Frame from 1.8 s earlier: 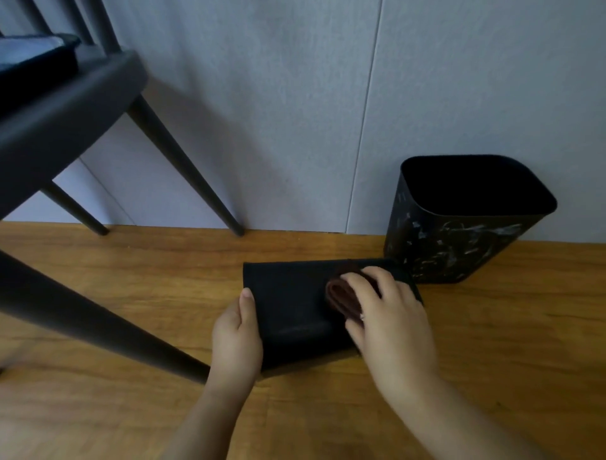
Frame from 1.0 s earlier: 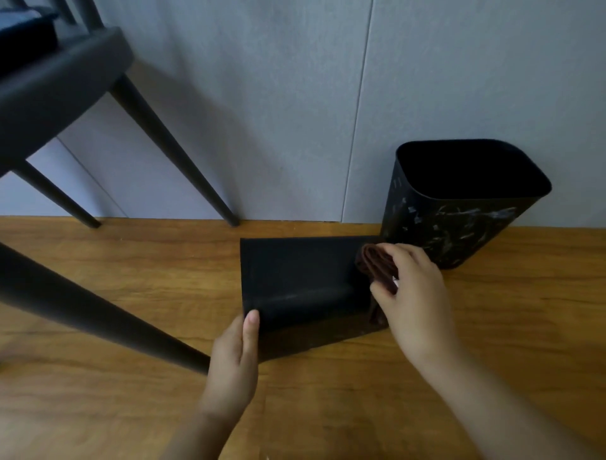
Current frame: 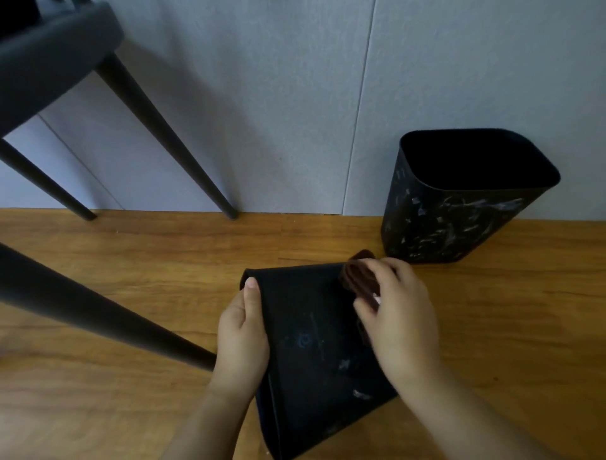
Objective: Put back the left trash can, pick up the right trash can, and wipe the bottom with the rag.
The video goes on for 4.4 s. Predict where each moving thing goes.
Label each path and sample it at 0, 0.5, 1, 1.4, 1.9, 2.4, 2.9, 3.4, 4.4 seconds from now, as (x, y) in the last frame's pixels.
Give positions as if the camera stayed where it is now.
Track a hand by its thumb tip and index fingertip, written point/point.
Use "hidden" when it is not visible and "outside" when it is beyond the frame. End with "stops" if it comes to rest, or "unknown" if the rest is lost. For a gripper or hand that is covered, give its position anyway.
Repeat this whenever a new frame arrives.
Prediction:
plain black trash can: (329, 346) (335, 336) (338, 338) (332, 336) (327, 335) (330, 334) (334, 321) (343, 319) (345, 303)
folded brown rag: (362, 283) (339, 300) (330, 309) (409, 301) (413, 304) (382, 312) (343, 312) (363, 305) (308, 333)
left hand: (256, 279)/(287, 299) (258, 265)/(281, 289) (259, 265)/(278, 294) (251, 263)/(273, 286) (243, 264)/(267, 287) (244, 261)/(267, 284) (274, 281)/(283, 277) (285, 313)/(295, 312) (268, 288)/(289, 303)
right hand: (354, 299)/(361, 254) (330, 322)/(338, 266) (323, 338)/(332, 280) (401, 314)/(418, 277) (404, 315)/(422, 279) (374, 331)/(389, 284) (335, 340)/(350, 288) (357, 316)/(371, 276) (304, 354)/(308, 301)

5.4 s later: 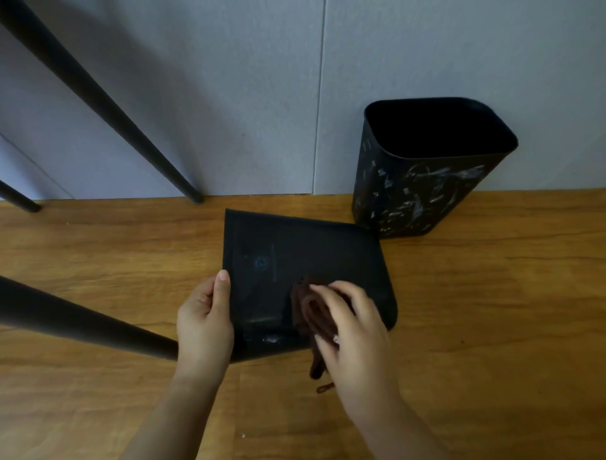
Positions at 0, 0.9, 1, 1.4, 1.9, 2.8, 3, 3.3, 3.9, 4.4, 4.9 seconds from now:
plain black trash can: (305, 283) (312, 285) (312, 286) (309, 283) (307, 268) (306, 274) (302, 275) (300, 274) (295, 274) (290, 269) (283, 276)
folded brown rag: (313, 314) (286, 328) (268, 349) (306, 320) (345, 296) (251, 278) (301, 257) (270, 264) (343, 265) (371, 266) (357, 270)
left hand: (222, 272)/(245, 283) (227, 270)/(251, 287) (226, 272)/(251, 291) (227, 263)/(252, 272) (246, 264)/(271, 274) (219, 248)/(253, 277) (213, 258)/(254, 275) (215, 262)/(251, 286) (226, 255)/(247, 276) (222, 250)/(243, 264) (204, 251)/(231, 264)
right hand: (313, 337)/(315, 285) (279, 354)/(288, 293) (270, 375)/(264, 318) (296, 347)/(309, 287) (338, 305)/(349, 266) (246, 306)/(246, 243) (296, 270)/(304, 224) (272, 284)/(266, 234) (336, 282)/(349, 239) (363, 279)/(379, 238) (346, 288)/(364, 244)

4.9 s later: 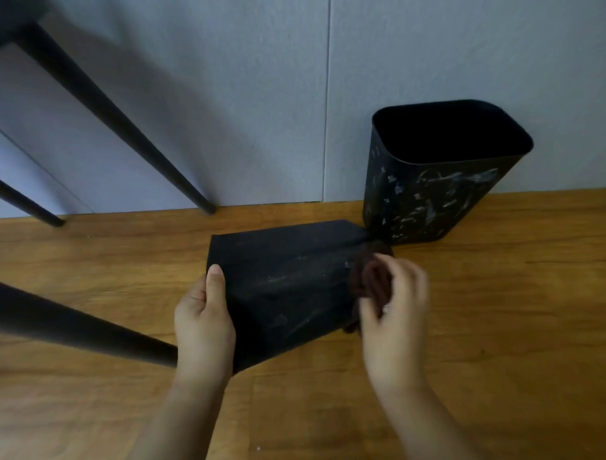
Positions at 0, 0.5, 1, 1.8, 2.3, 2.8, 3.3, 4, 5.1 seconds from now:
plain black trash can: (294, 286) (296, 286) (294, 287) (293, 288) (302, 293) (309, 291) (306, 281) (299, 269) (298, 268)
folded brown rag: (369, 279) (330, 285) (331, 295) (351, 268) (326, 295) (289, 306) (307, 278) (290, 277) (246, 313)
left hand: (216, 263)/(242, 276) (215, 263)/(242, 275) (211, 263)/(238, 274) (209, 266)/(238, 280) (218, 259)/(244, 266) (216, 243)/(239, 259) (224, 274)/(237, 299) (212, 254)/(240, 279) (206, 242)/(226, 279)
right hand: (358, 298)/(376, 253) (327, 306)/(332, 254) (329, 319)/(330, 269) (347, 287)/(358, 241) (330, 325)/(332, 268) (290, 339)/(288, 282) (302, 295)/(315, 249) (290, 305)/(289, 242) (254, 337)/(239, 280)

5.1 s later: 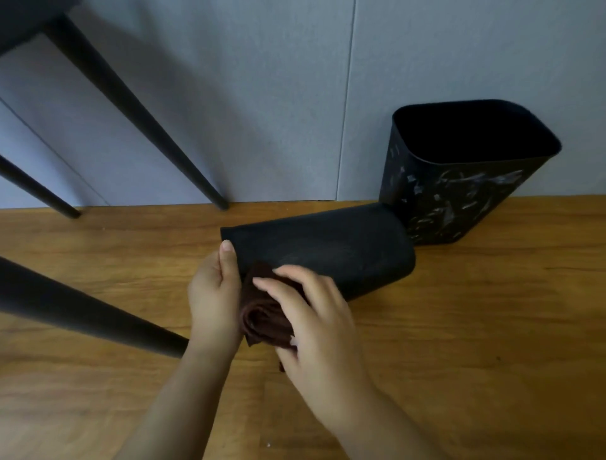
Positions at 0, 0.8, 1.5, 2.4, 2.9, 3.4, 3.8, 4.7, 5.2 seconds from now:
plain black trash can: (317, 266) (314, 264) (310, 276) (307, 275) (302, 278) (310, 288) (313, 281) (307, 296) (310, 297)
folded brown rag: (265, 309) (309, 270) (357, 247) (391, 234) (403, 242) (371, 265) (387, 243) (376, 256) (329, 251)
left hand: (226, 237)/(244, 274) (233, 269)/(258, 296) (223, 243)/(253, 268) (219, 238)/(245, 267) (214, 240)/(241, 267) (219, 230)/(238, 251) (232, 242)/(249, 259) (221, 238)/(242, 280) (229, 229)/(252, 270)
right hand: (272, 333)/(258, 275) (303, 290)/(308, 237) (347, 266)/(363, 221) (383, 246)/(397, 208) (394, 258)/(408, 216) (367, 292)/(378, 240) (381, 259)/(394, 218) (369, 271)/(383, 233) (327, 266)/(336, 222)

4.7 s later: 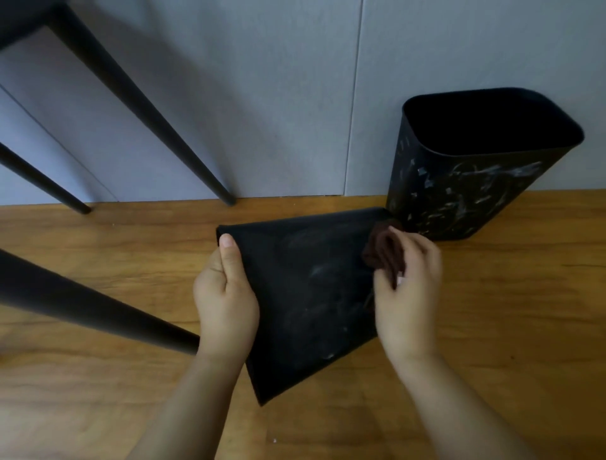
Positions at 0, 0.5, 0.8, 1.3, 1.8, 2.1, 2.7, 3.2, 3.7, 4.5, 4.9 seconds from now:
plain black trash can: (312, 292) (315, 293) (326, 305) (326, 303) (323, 299) (325, 294) (326, 302) (326, 306) (316, 304) (312, 296) (323, 281)
folded brown rag: (383, 252) (335, 246) (299, 262) (302, 303) (323, 313) (284, 325) (287, 314) (319, 295) (353, 291) (370, 286) (366, 270)
left hand: (224, 233)/(246, 276) (232, 224)/(256, 266) (232, 232)/(259, 274) (231, 230)/(257, 267) (228, 229)/(254, 262) (229, 223)/(256, 257) (232, 226)/(254, 264) (230, 233)/(252, 271) (224, 231)/(246, 270) (224, 217)/(247, 250) (257, 245)/(280, 246)
right hand: (377, 267)/(391, 228) (333, 262)/(342, 217) (304, 282)/(299, 229) (314, 323)/(293, 271) (331, 329)/(320, 280) (289, 343)/(278, 285) (293, 334)/(276, 284) (319, 318)/(317, 262) (350, 315)/(351, 262) (361, 302)/(375, 257) (356, 283)/(369, 244)

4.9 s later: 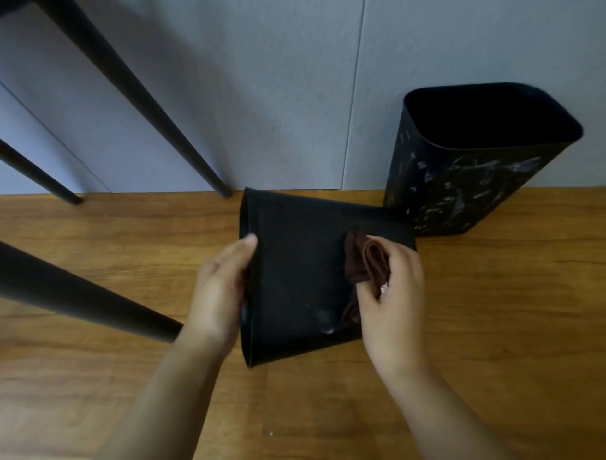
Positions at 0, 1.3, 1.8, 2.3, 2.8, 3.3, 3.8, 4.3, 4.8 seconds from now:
plain black trash can: (324, 273) (308, 272) (307, 271) (310, 272) (307, 270) (314, 274) (328, 256) (321, 257) (324, 261)
folded brown rag: (365, 264) (402, 280) (388, 283) (383, 289) (364, 293) (333, 260) (311, 297) (324, 298) (283, 308)
left hand: (257, 236)/(280, 238) (226, 244)/(245, 274) (229, 241)/(246, 273) (235, 241)/(252, 270) (233, 237)/(251, 263) (248, 241)/(268, 271) (272, 242)/(284, 271) (262, 236)/(275, 262) (253, 237)/(265, 273)
right hand: (356, 276)/(370, 238) (392, 293)/(407, 252) (378, 295)/(396, 254) (370, 299)/(391, 256) (349, 309)/(368, 261) (327, 269)/(338, 227) (300, 319)/(306, 257) (309, 323)/(328, 262) (271, 328)/(271, 264)

